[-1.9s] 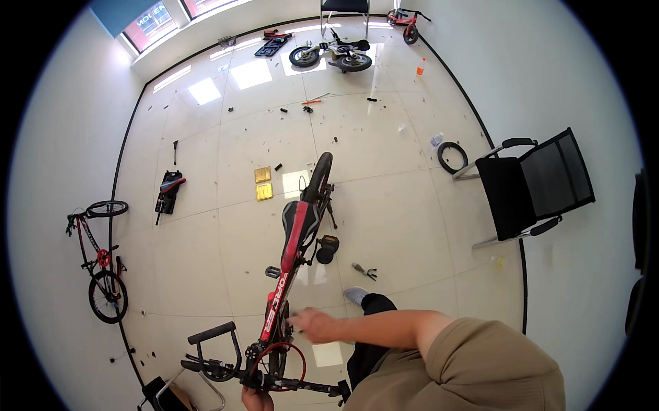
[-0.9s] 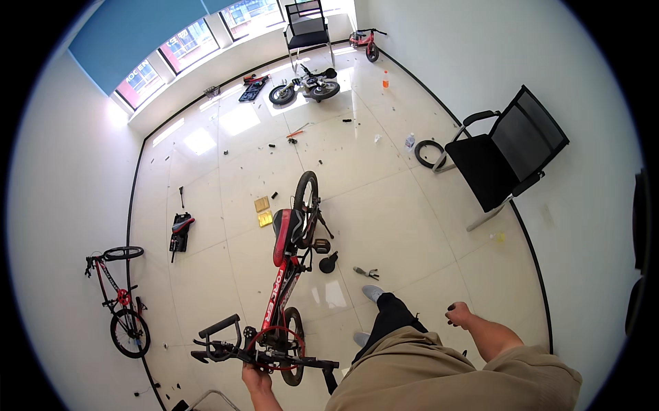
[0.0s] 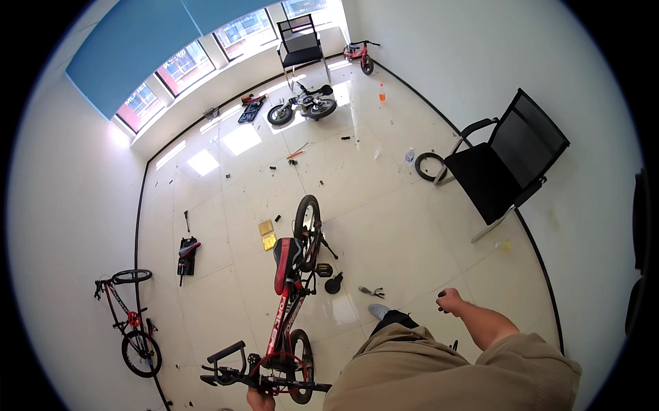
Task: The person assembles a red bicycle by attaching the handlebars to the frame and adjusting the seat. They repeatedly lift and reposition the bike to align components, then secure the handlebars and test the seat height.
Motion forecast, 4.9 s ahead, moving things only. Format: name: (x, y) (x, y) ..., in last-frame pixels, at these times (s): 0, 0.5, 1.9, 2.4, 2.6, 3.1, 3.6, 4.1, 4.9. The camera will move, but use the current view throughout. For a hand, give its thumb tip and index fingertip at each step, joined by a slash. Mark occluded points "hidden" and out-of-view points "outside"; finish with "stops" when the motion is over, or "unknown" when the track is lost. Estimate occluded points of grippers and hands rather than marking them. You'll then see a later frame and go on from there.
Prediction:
red and black Forever bicycle: (287, 302) (286, 311) stops

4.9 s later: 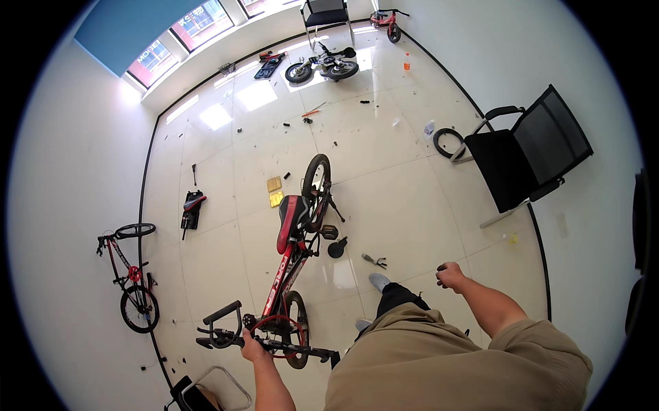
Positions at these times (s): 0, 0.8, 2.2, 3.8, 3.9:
red and black Forever bicycle: (286, 267) (281, 272) (293, 285) stops
left hand: (243, 328)/(250, 330) (239, 334)/(245, 336) (280, 353)/(280, 358) (287, 362)/(285, 366) (288, 362)/(285, 365)
right hand: (437, 275)/(437, 271) (446, 268)/(445, 265) (316, 214)/(326, 211) (311, 207)/(318, 212) (311, 205)/(318, 210)

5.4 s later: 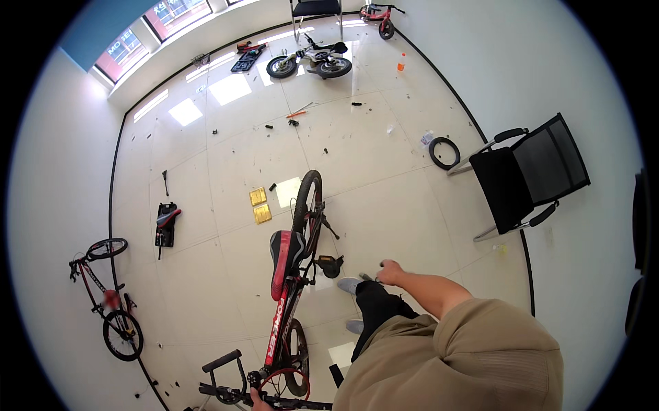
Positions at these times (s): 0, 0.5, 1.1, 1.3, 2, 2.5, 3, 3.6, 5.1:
red and black Forever bicycle: (283, 306) (281, 301) (279, 298) (286, 301) (290, 307) (311, 313) (300, 322) (292, 311) (292, 307)
left hand: (252, 390)/(258, 389) (240, 373)/(248, 372) (244, 373)/(248, 372) (251, 378)/(255, 377) (276, 389)/(274, 388) (317, 393)/(308, 395) (290, 389)/(289, 391) (276, 396)/(276, 396) (269, 396)/(273, 397)
right hand: (378, 273)/(380, 265) (429, 284)/(430, 279) (415, 270)/(414, 263) (413, 270)/(412, 262) (408, 261)/(408, 255) (373, 259)/(372, 254) (422, 266)/(420, 259) (397, 252)/(393, 245) (409, 245)/(407, 241)

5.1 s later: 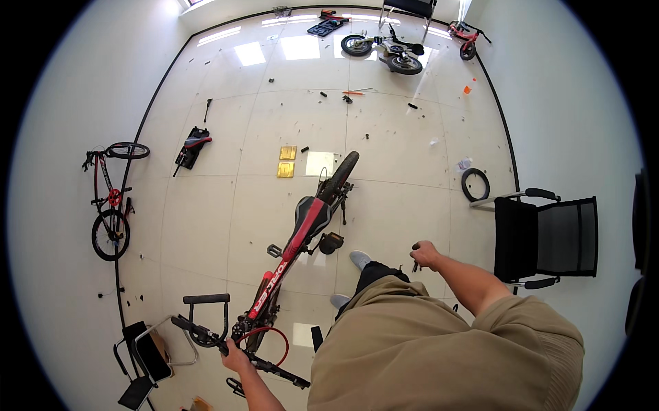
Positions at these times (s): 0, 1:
red and black Forever bicycle: (284, 263) (270, 262)
left hand: (226, 336)/(229, 339) (206, 321)/(211, 325)

